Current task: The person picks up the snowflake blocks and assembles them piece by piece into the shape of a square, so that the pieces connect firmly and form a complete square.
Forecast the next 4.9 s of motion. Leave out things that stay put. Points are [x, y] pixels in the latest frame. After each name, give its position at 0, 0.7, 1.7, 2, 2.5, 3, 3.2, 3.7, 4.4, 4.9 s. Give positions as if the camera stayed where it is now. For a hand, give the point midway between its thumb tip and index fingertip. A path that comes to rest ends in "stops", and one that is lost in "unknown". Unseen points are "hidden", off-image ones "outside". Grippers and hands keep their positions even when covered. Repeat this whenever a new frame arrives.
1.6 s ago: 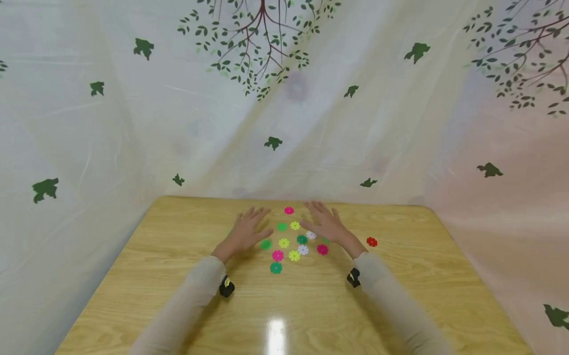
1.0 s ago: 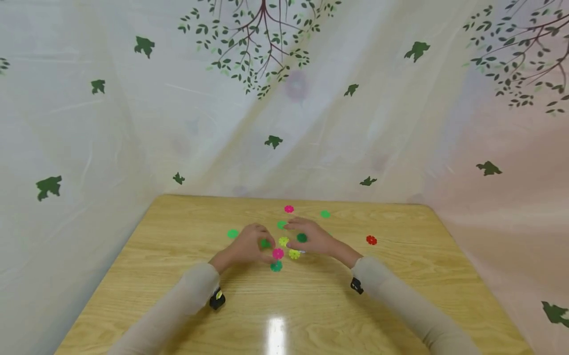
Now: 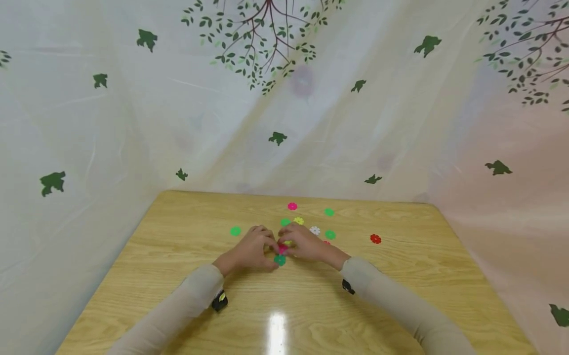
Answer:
teal green snowflake block: [280, 260] [279, 258] [281, 225] [282, 214] [285, 205] [286, 203] [287, 203] [291, 207] [283, 205] [275, 204]
pink snowflake block: [283, 249] [286, 248] [290, 224] [291, 212] [294, 205] [294, 203] [295, 204] [297, 204] [291, 205] [285, 204]
left hand: [280, 261] [281, 260] [282, 223] [281, 212] [284, 201] [286, 199] [285, 200] [290, 204] [284, 204] [277, 203]
right hand: [280, 251] [285, 250] [290, 223] [291, 212] [295, 201] [296, 199] [296, 200] [298, 203] [292, 204] [292, 206]

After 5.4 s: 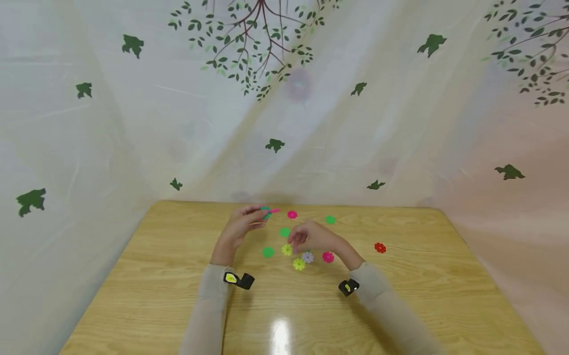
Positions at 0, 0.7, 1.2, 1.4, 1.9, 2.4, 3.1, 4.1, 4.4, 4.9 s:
teal green snowflake block: [266, 213] [266, 212] [270, 213] [269, 213] [269, 214] [276, 218] stops
pink snowflake block: [274, 211] [274, 211] [279, 210] [278, 210] [275, 212] [284, 215] [285, 215] [284, 214] stops
yellow snowflake block: [299, 264] [295, 264] [293, 262] [292, 261] [290, 256] [295, 212] [294, 211] [293, 211] stops
left hand: [268, 209] [268, 210] [271, 211] [270, 211] [270, 210] [276, 214] [278, 214] [283, 214] stops
right hand: [293, 248] [294, 266] [295, 264] [294, 264] [290, 253] [296, 210] [296, 208] [295, 208] stops

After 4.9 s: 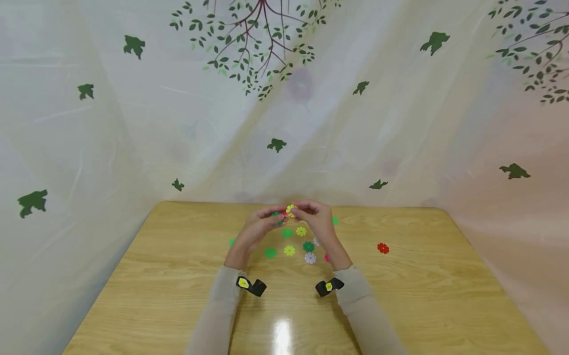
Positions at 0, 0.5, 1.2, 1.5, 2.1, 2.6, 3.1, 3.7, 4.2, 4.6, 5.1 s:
teal green snowflake block: [276, 217] [266, 216] [265, 222] [266, 224] [266, 223] [263, 218] [262, 218] [263, 218] [263, 218] [264, 217] [265, 226]
yellow snowflake block: [291, 210] [284, 210] [277, 210] [279, 212] stops
yellow snowflake block: [289, 250] [289, 250] [289, 250] [289, 250] [290, 249] [290, 246] [292, 227] [293, 214] [288, 214] stops
left hand: [286, 212] [283, 208] [276, 206] [278, 208] [280, 210] [282, 213] [282, 214] stops
right hand: [293, 208] [288, 207] [289, 241] [288, 249] [289, 251] [291, 245] [294, 225] [296, 214] [292, 214] stops

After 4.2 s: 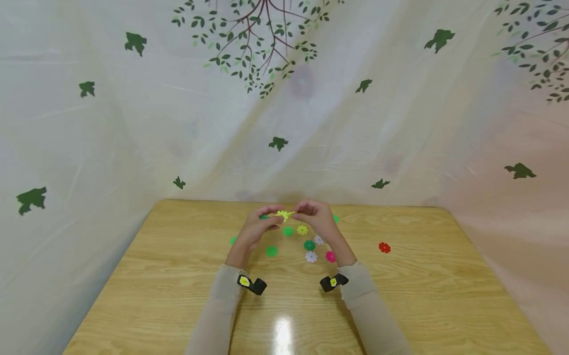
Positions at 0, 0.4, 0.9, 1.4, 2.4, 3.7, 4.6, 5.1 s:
teal green snowflake block: [264, 217] [266, 216] [267, 225] [268, 234] stops
white snowflake block: [311, 257] [311, 257] [311, 257] [311, 257] [310, 257] [299, 205] [295, 206] [293, 207]
right hand: [294, 213] [294, 211] [292, 210] [296, 218] [310, 258] [300, 201] [296, 201] [293, 202]

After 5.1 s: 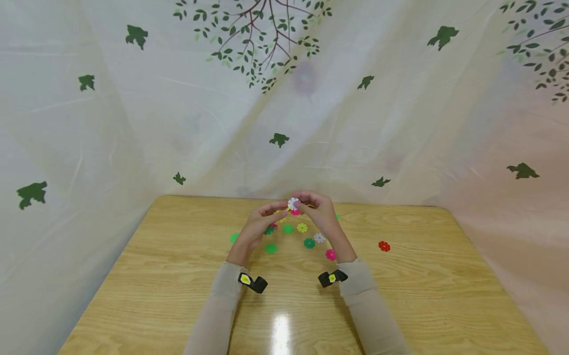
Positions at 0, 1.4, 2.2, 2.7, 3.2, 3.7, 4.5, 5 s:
teal green snowflake block: [269, 231] [270, 232] [277, 239] [275, 238] [274, 237] [272, 237] [268, 239] [271, 242]
yellow snowflake block: [288, 209] hidden hidden [279, 211] stops
white snowflake block: [293, 204] [292, 206] [291, 206] [280, 202] [278, 201] [277, 201] [275, 203] [279, 206]
pink snowflake block: [331, 254] [331, 254] [331, 254] [331, 254] [331, 254] [331, 254] [317, 236] [302, 217]
left hand: [288, 208] [291, 208] [292, 209] [282, 207] stops
right hand: [294, 200] [294, 201] [293, 201] [306, 221] [325, 247] [331, 255] [316, 236] [300, 218]

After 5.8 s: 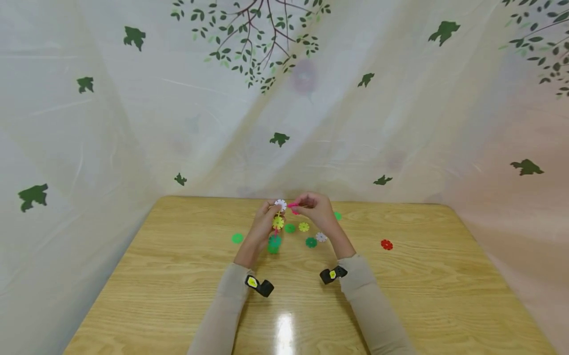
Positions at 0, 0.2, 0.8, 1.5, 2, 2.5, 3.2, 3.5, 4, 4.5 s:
right hand: [293, 206] [293, 206] [294, 208] [295, 207] [294, 207] [293, 207] [295, 209] [299, 215] [307, 238] [308, 242]

